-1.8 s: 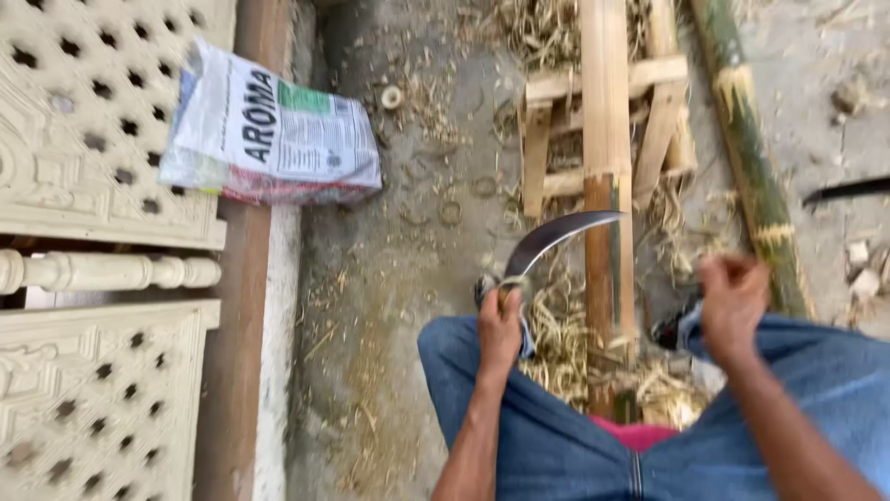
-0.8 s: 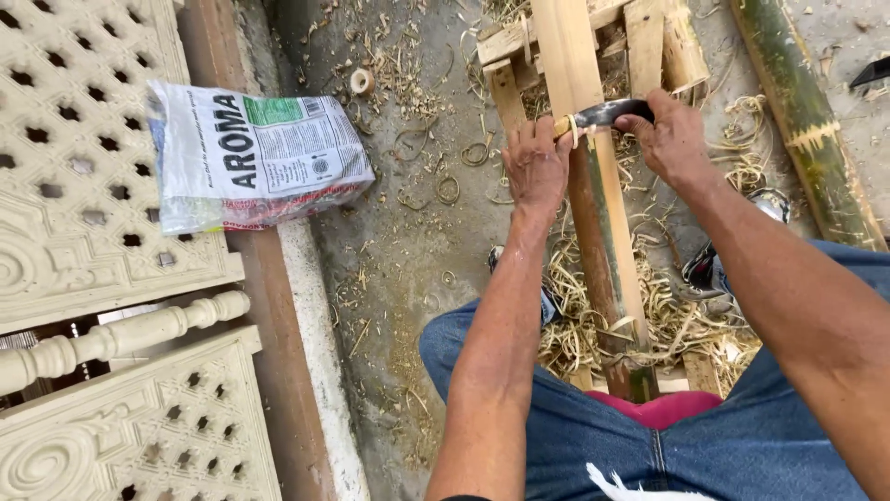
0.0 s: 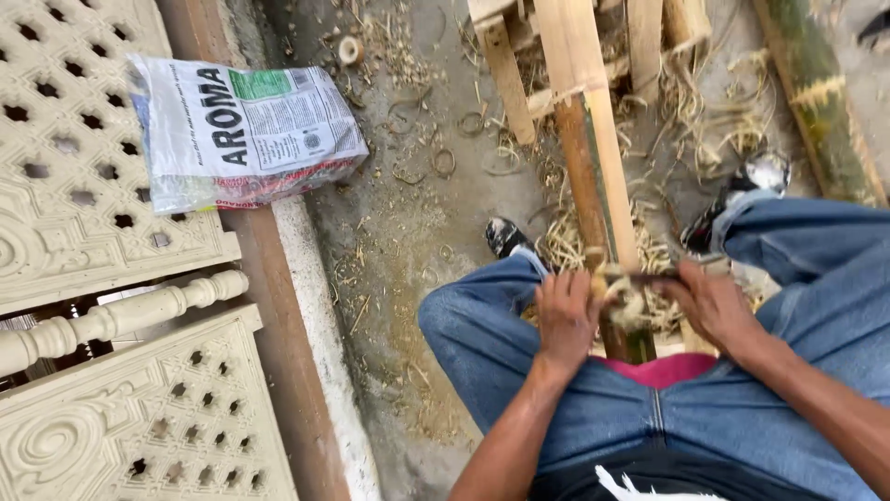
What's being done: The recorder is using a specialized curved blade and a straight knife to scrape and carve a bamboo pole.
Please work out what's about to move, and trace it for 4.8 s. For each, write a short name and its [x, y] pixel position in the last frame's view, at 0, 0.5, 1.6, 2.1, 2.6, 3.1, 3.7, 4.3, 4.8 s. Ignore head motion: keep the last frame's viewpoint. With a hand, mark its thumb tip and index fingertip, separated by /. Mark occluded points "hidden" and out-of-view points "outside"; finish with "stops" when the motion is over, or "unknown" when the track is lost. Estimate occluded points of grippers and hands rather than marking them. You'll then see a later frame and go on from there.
curved blade with wooden handle: [637, 278] [589, 79] [611, 232] [586, 70] [601, 123] [604, 252] [565, 73] [618, 300] [566, 75]
left hand: [610, 293]/[590, 282] [565, 101]/[548, 107] [585, 246]/[567, 237] [570, 88]/[547, 87] [576, 145]/[555, 145] [586, 267]/[564, 250] [550, 90]/[530, 93] [594, 314]/[574, 300] [547, 93]/[531, 101]
right hand: [660, 286]/[675, 283] [614, 75]/[627, 81] [638, 237]/[652, 241] [616, 63]/[633, 59] [621, 122]/[636, 126] [637, 258]/[661, 258] [588, 75]/[608, 67] [645, 310]/[664, 307] [586, 78]/[606, 75]

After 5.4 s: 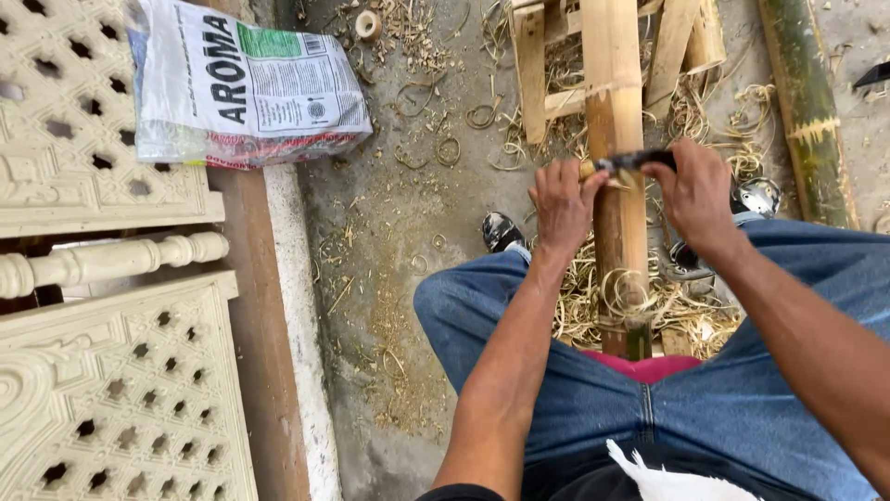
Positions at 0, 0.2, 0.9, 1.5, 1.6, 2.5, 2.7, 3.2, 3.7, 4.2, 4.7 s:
curved blade with wooden handle: [623, 161] [626, 281] [603, 60] [613, 245] [618, 286] [609, 126] [609, 213] [603, 188] [616, 67] [636, 266] [630, 223]
left hand: [606, 179]/[582, 175] [607, 292]/[584, 285] [582, 76]/[567, 85] [591, 257]/[574, 254] [588, 289]/[572, 284] [587, 145]/[570, 145] [590, 224]/[571, 220] [584, 203]/[563, 208] [595, 90]/[570, 101] [618, 282]/[591, 278] [609, 239]/[588, 240]
right hand: [643, 167]/[665, 172] [652, 288]/[668, 292] [626, 59]/[652, 59] [636, 252]/[660, 261] [639, 297]/[670, 303] [634, 123]/[661, 138] [633, 216]/[659, 226] [634, 188]/[643, 188] [649, 58]/[663, 57] [666, 269]/[681, 272] [661, 226]/[672, 218]

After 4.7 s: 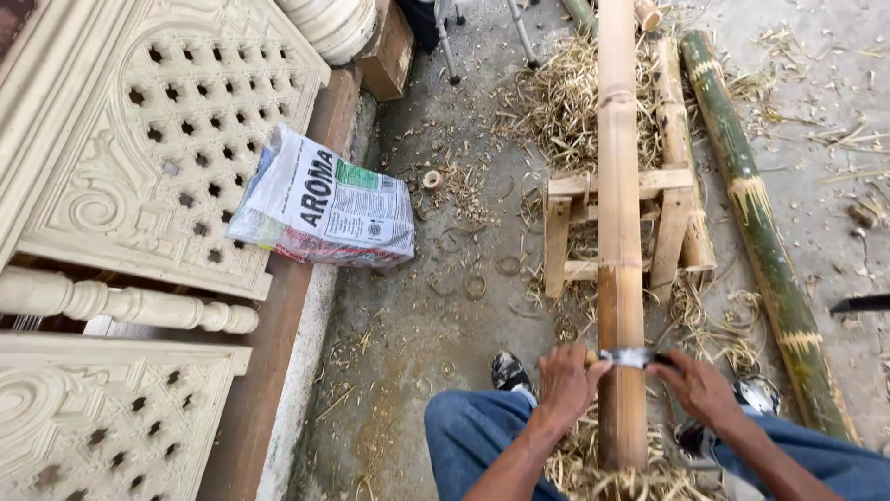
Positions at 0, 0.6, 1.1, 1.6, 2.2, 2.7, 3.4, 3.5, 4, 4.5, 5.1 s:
curved blade with wooden handle: [627, 358] [629, 260] [638, 469] [508, 289] [502, 285] [643, 304] [630, 235] [627, 252] [632, 393] [623, 254] [634, 279]
long pale scraped bamboo pole: [619, 237] [619, 237] [619, 237] [620, 231] [609, 230] [609, 311] stops
left hand: [608, 364]/[589, 363] [615, 268]/[593, 263] [618, 476]/[594, 463] [490, 340]/[496, 361] [494, 334]/[500, 351] [610, 295]/[584, 298] [613, 242]/[588, 239] [610, 258]/[586, 255] [617, 393]/[593, 381] [604, 262]/[587, 264] [618, 285]/[592, 272]
right hand: [654, 368]/[664, 365] [656, 266]/[665, 275] [660, 479]/[666, 466] [597, 389]/[643, 391] [606, 385]/[632, 380] [667, 300]/[678, 293] [646, 245]/[658, 250] [640, 266]/[662, 271] [653, 409]/[664, 411] [647, 255]/[651, 265] [648, 288]/[671, 297]

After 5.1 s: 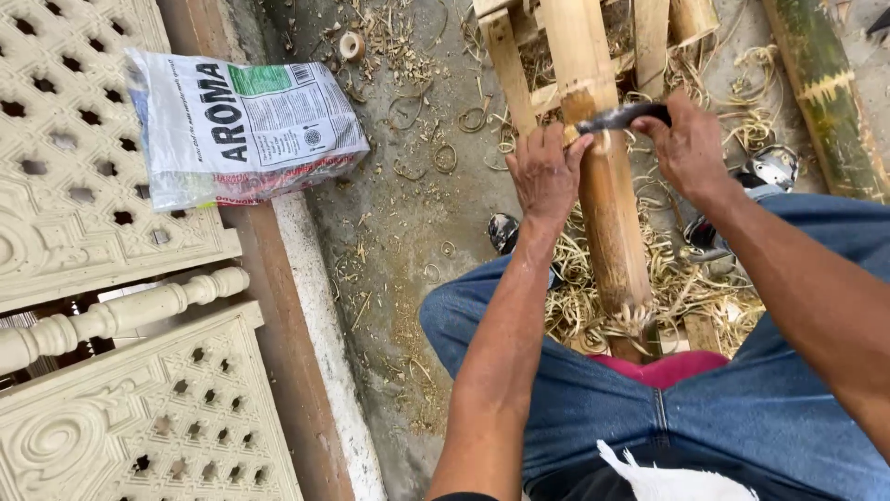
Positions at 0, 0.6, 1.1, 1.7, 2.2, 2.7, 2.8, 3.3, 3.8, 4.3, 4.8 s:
curved blade with wooden handle: [613, 118] [627, 282] [592, 60] [629, 290] [573, 74] [589, 119] [597, 168] [593, 203] [570, 63] [610, 270] [568, 92]
left hand: [593, 138]/[559, 129] [603, 296]/[583, 291] [568, 80]/[546, 92] [612, 300]/[585, 293] [554, 91]/[535, 102] [572, 140]/[550, 144] [578, 182]/[554, 181] [570, 215]/[554, 222] [551, 81]/[535, 90] [591, 279]/[572, 271] [551, 110]/[534, 116]
right hand: [633, 123]/[665, 122] [658, 289]/[672, 291] [609, 57]/[642, 59] [658, 296]/[683, 297] [599, 72]/[614, 71] [615, 122]/[637, 124] [624, 166]/[644, 174] [622, 205]/[645, 209] [596, 64]/[622, 60] [643, 275]/[669, 282] [597, 84]/[616, 91]

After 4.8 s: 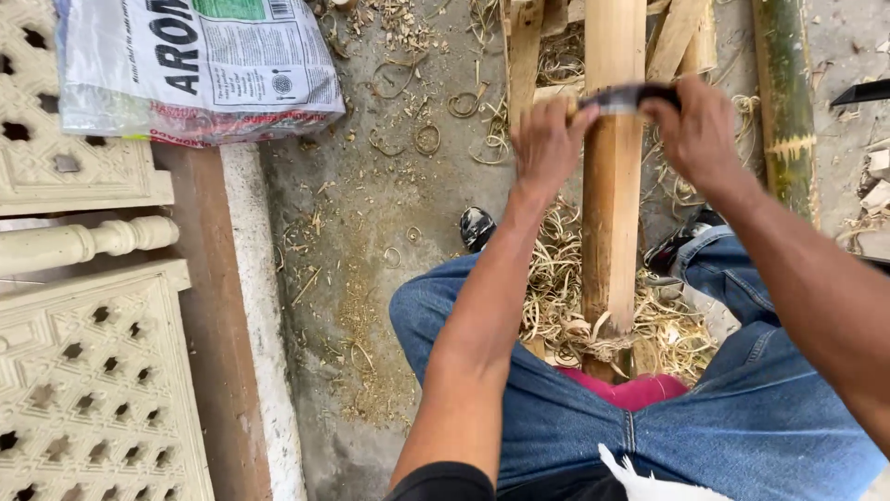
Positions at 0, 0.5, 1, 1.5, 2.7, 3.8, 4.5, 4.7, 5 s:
curved blade with wooden handle: [617, 97] [623, 129] [609, 304] [612, 46] [601, 47] [586, 193] [582, 121] [585, 210] [584, 275]
left hand: [594, 113]/[571, 116] [601, 143]/[575, 146] [588, 306]/[566, 294] [591, 68]/[566, 75] [581, 63]/[558, 69] [563, 202]/[547, 211] [560, 132]/[543, 139] [559, 219]/[546, 218] [559, 281]/[541, 282]
right hand: [653, 96]/[668, 108] [652, 126]/[676, 137] [638, 316]/[662, 321] [645, 54]/[667, 56] [647, 51]/[664, 59] [607, 197]/[636, 204] [617, 111]/[637, 126] [606, 214]/[637, 224] [605, 292]/[629, 295]

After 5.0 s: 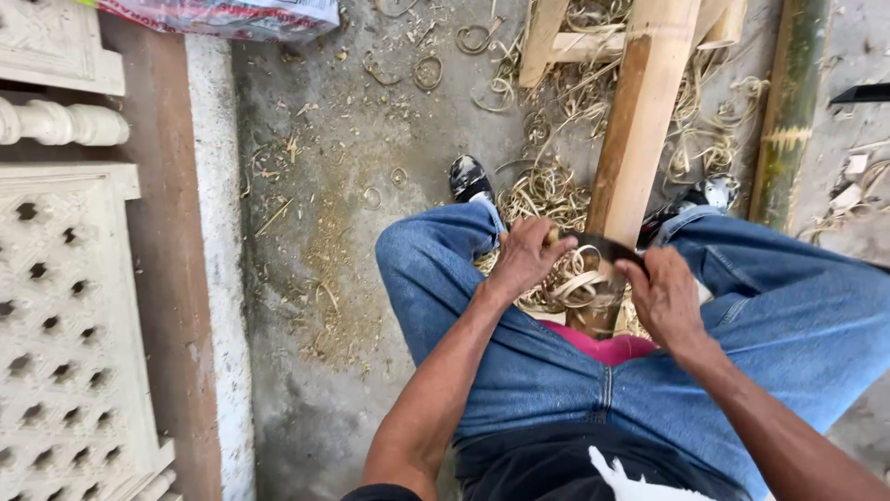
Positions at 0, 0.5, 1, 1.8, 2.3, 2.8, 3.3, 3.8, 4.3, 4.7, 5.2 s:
curved blade with wooden handle: [601, 246] [650, 16] [608, 207] outside [647, 211] [537, 188] [410, 171] [409, 171] [417, 150] [437, 147] [416, 159]
long pale scraped bamboo pole: [630, 153] [630, 153] [630, 153] [630, 153] [630, 153] [630, 153] [630, 153] [630, 153] [686, 94] [678, 100] [687, 111]
left hand: [575, 248]/[550, 248] [621, 31]/[596, 38] [581, 212]/[561, 213] [662, 4]/[624, 12] [619, 220]/[589, 217] [502, 242]/[485, 253] [434, 217]/[414, 232] [433, 214]/[414, 228] [442, 200]/[420, 208] [454, 195]/[429, 205] [439, 215]/[425, 229]
right hand: [622, 266]/[645, 273] [686, 24]/[707, 24] [630, 218]/[655, 231] [726, 1]/[749, 12] [677, 217]/[686, 229] [651, 320]/[688, 272] [566, 312]/[569, 324] [640, 308]/[632, 303] [603, 230]/[651, 222] [608, 236]/[620, 215] [600, 243]/[653, 239]

